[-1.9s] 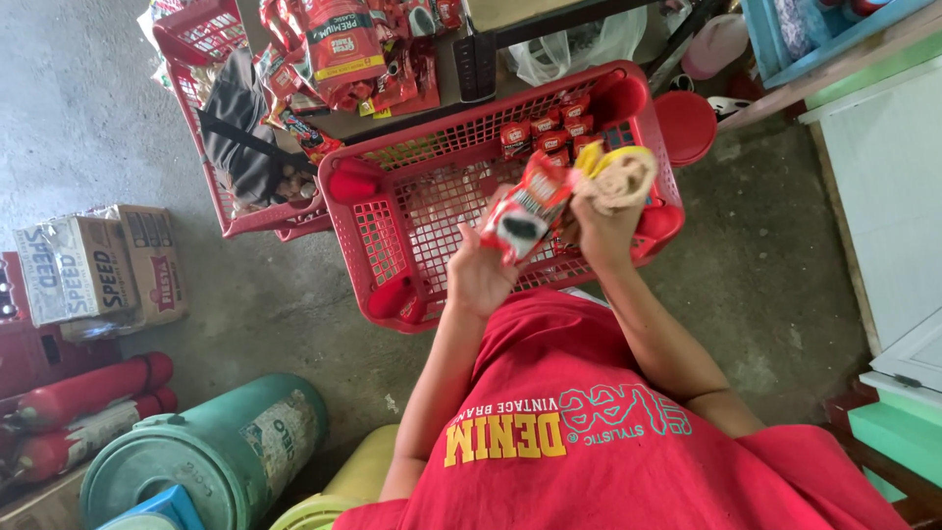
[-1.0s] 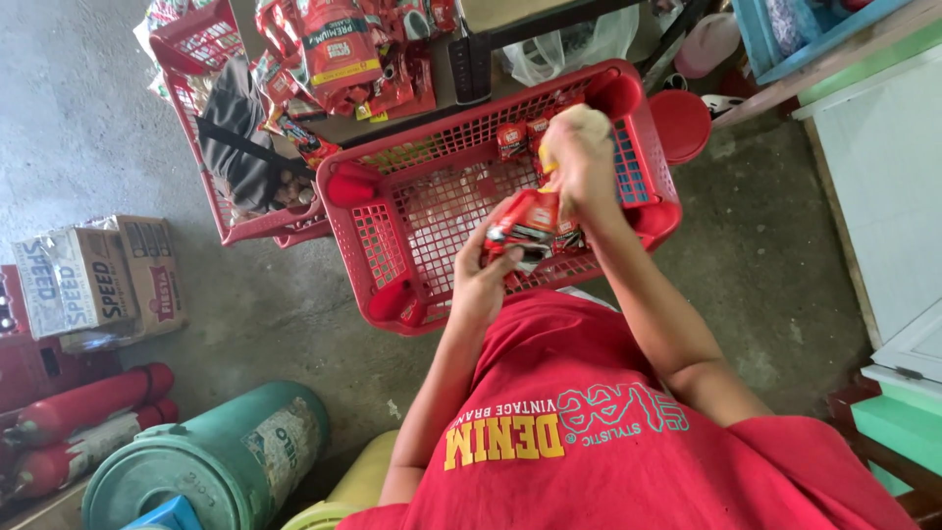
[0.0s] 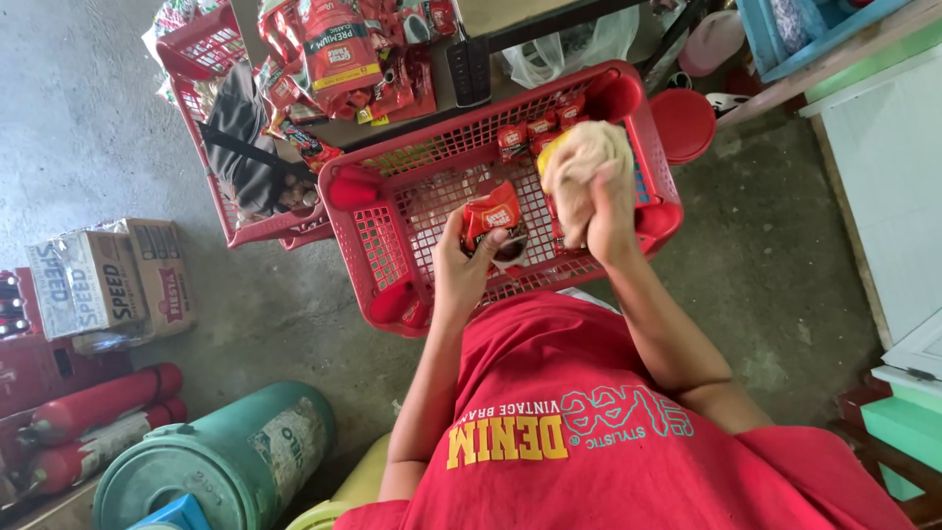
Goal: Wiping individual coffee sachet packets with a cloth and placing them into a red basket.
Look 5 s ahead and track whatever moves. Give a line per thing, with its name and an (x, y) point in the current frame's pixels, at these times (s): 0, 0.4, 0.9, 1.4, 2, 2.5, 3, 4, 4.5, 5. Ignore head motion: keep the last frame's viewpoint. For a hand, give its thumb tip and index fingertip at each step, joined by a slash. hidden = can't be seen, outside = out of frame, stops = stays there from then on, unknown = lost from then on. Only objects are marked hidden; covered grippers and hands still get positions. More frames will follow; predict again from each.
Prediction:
red coffee sachet: (495, 225) (513, 238) (516, 244) (463, 215) (466, 203) (464, 210) (512, 226) (460, 225) (474, 227) (464, 225)
beige cloth with yellow trim: (586, 169) (538, 181) (537, 193) (523, 195) (551, 157) (571, 152) (536, 182) (499, 243) (505, 225) (494, 229)
left hand: (513, 234)/(485, 200) (546, 255)/(516, 215) (551, 259)/(530, 236) (508, 216)/(466, 202) (452, 200)/(460, 195) (465, 211)/(457, 199) (493, 215)/(504, 192) (415, 204)/(461, 220) (452, 210)/(480, 232) (434, 210)/(471, 225)
right hand: (592, 160)/(554, 164) (516, 200)/(524, 165) (512, 218)/(514, 196) (512, 186)/(511, 166) (531, 153)/(560, 121) (555, 121)/(553, 139) (543, 180)/(535, 154) (479, 266)/(496, 225) (476, 250)/(507, 208) (462, 259)/(500, 221)

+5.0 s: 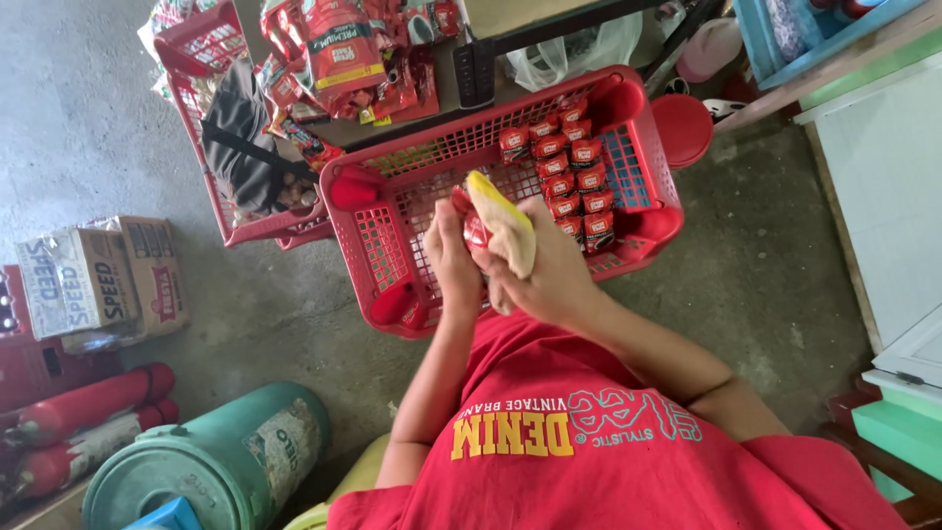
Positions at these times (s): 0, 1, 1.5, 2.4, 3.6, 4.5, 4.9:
red coffee sachet: (473, 221) (428, 220) (431, 219) (460, 211) (468, 216) (483, 240) (466, 240)
beige cloth with yellow trim: (503, 225) (478, 277) (486, 281) (482, 252) (524, 271) (513, 218) (496, 229)
left hand: (443, 206)/(479, 222) (410, 207)/(410, 192) (407, 210)/(383, 190) (416, 209)/(456, 215) (419, 192)/(453, 194) (444, 206)/(480, 207) (431, 220)/(466, 182)
right hand: (472, 255)/(509, 218) (469, 313)/(473, 273) (473, 305)/(470, 258) (482, 303)/(474, 237) (507, 285)/(494, 287) (498, 233)/(520, 199) (483, 258)/(482, 213)

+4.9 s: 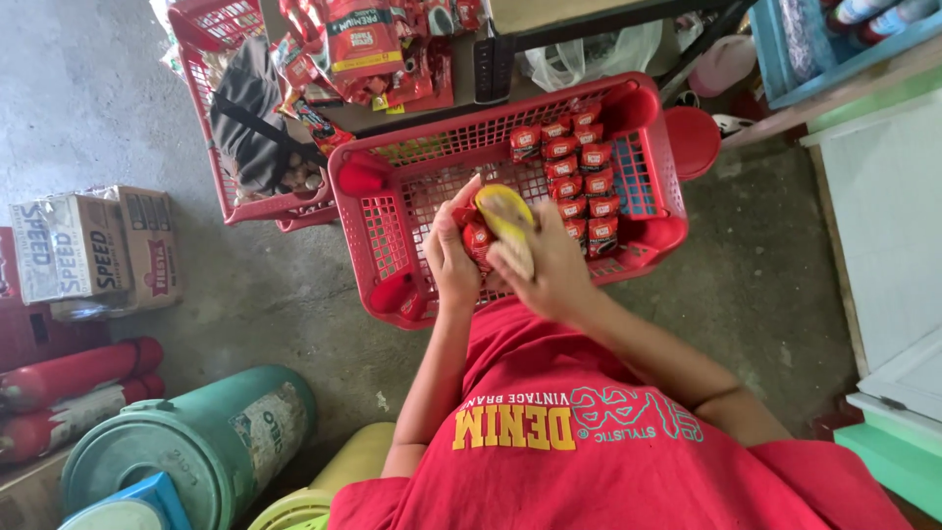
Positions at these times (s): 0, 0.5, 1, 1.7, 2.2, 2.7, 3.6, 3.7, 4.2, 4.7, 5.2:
red coffee sachet: (475, 236) (480, 232) (470, 246) (443, 220) (466, 220) (461, 227) (407, 271) (393, 270) (382, 220) (429, 233) (472, 263)
beige cloth with yellow trim: (506, 227) (507, 226) (495, 241) (485, 278) (484, 280) (505, 265) outside (475, 8) (353, 23) (353, 23) hidden
left hand: (442, 212)/(480, 177) (458, 217)/(490, 181) (461, 196)/(482, 215) (380, 209)/(424, 193) (406, 186)/(453, 180) (409, 208)/(442, 201) (370, 251)/(385, 241) (354, 254)/(383, 232) (341, 209)/(355, 194) (405, 232)/(423, 217) (455, 256)/(458, 212)
right hand: (491, 255)/(493, 209) (487, 254)/(508, 217) (479, 278)/(485, 241) (485, 306)/(470, 265) (488, 293)/(482, 263) (500, 260)/(504, 248) outside outside (413, 179)/(389, 164) (435, 235)/(438, 217) (497, 259)/(472, 210)

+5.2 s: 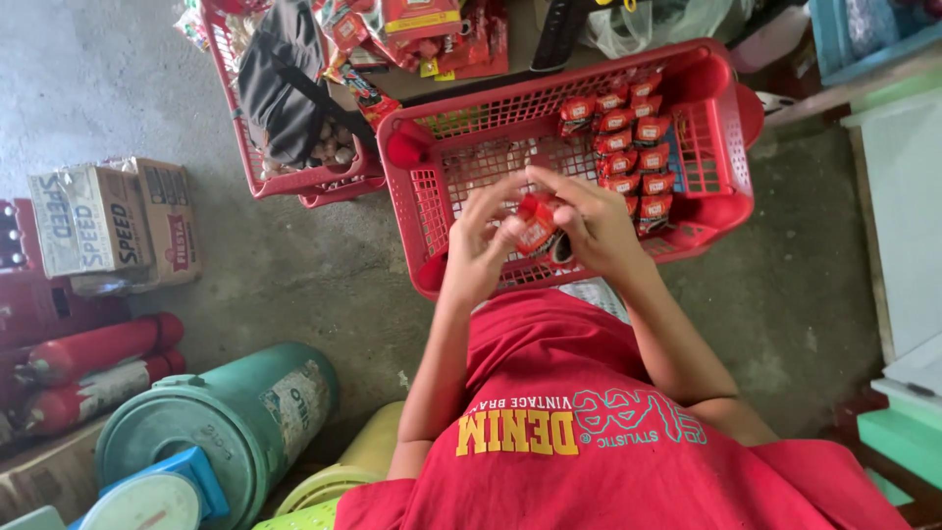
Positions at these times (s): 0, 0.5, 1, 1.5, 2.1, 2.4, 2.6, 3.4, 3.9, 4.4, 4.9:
red coffee sachet: (537, 227) (527, 270) (508, 283) (543, 277) (505, 268) (530, 264) (549, 257) (547, 224) (543, 230) (550, 234) (555, 238)
left hand: (524, 219)/(524, 174) (495, 220)/(504, 250) (461, 233)/(493, 256) (520, 286)/(546, 242) (481, 231)/(491, 253) (468, 230)/(503, 227) (554, 280)/(543, 221) (553, 266)/(543, 214) (560, 260)/(541, 212) (542, 261)/(528, 217) (544, 272)/(536, 221)
right hand: (568, 222)/(535, 172) (528, 319)/(534, 257) (518, 319)/(524, 283) (555, 309)/(581, 260) (579, 254)/(594, 265) (596, 278)/(616, 189) (563, 259)/(568, 227) (597, 200)/(593, 177) (547, 263)/(563, 209) (564, 264)/(575, 222) (582, 261)/(586, 222)

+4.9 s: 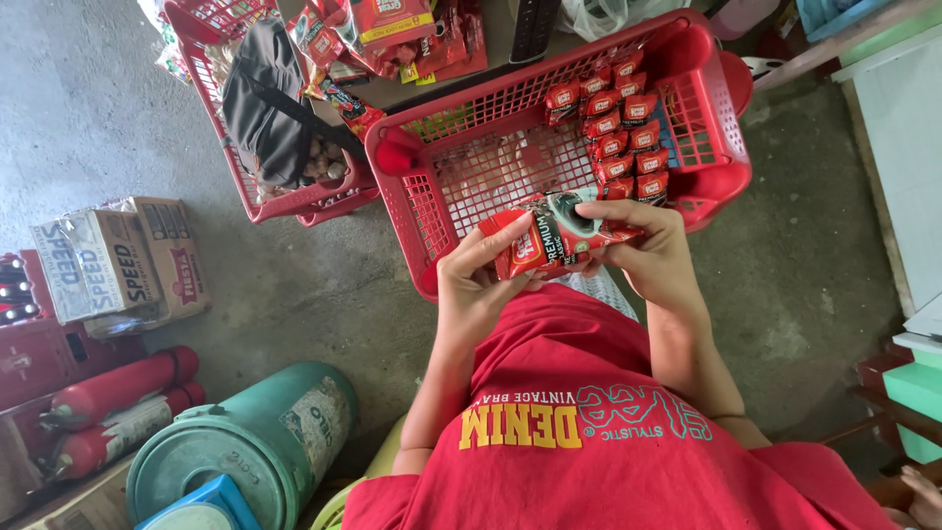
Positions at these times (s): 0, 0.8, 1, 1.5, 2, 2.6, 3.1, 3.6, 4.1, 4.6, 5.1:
red coffee sachet: (555, 231) (568, 257) (558, 245) (552, 247) (540, 254) (560, 275) (560, 278) (540, 230) (512, 246) (500, 258) (516, 252)
left hand: (546, 266)/(533, 215) (494, 217)/(518, 174) (568, 275)/(560, 204) (598, 293)/(568, 217) (570, 302)/(530, 177) (561, 263)/(552, 235) (558, 242)/(555, 240) (523, 218)/(521, 197) (511, 220)/(502, 208) (470, 222)/(481, 220) (495, 215)/(488, 225)
right hand: (586, 252)/(586, 211) (607, 263)/(587, 208) (567, 267)/(566, 172) (592, 194)/(583, 189) (553, 247)/(552, 215) (579, 239)/(564, 242) (569, 240)/(568, 242) (590, 253)/(579, 189) (519, 292)/(523, 230) (503, 304)/(508, 254) (525, 294)/(537, 240)

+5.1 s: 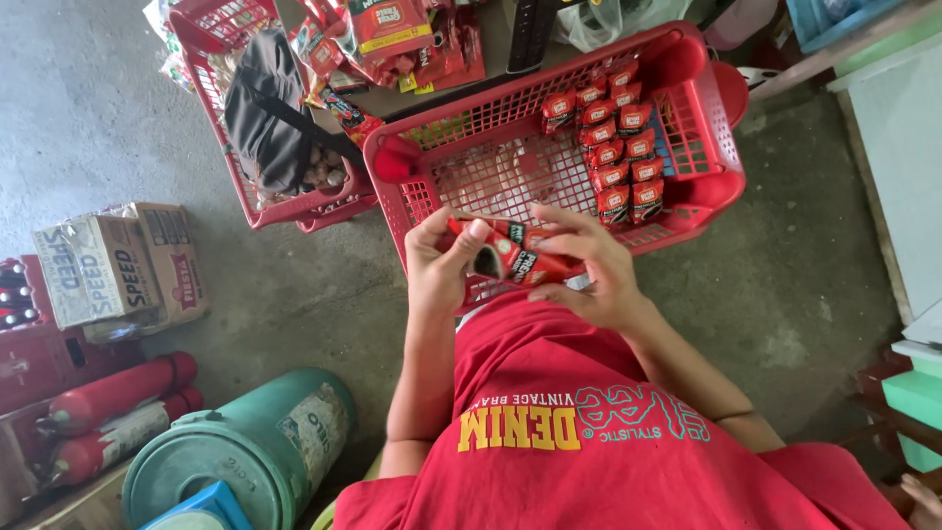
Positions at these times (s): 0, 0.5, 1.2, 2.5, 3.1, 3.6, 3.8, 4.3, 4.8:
red coffee sachet: (512, 253) (501, 258) (523, 237) (546, 240) (552, 197) (582, 136) (571, 101) (537, 74) (541, 67)
left hand: (491, 217)/(485, 226) (454, 226)/(468, 235) (499, 222)/(498, 216) (556, 277)/(533, 259) (593, 219)/(557, 194) (611, 158)/(576, 136) (582, 120)/(563, 105) (550, 82)/(537, 63) (545, 79)/(533, 62)
right hand: (522, 295)/(534, 241) (535, 274)/(537, 258) (561, 288)/(567, 200) (550, 201)/(568, 220) (552, 179)/(551, 178) (576, 106)/(576, 107) (588, 67)/(580, 64) (628, 75)/(623, 74) (627, 82)/(623, 81)

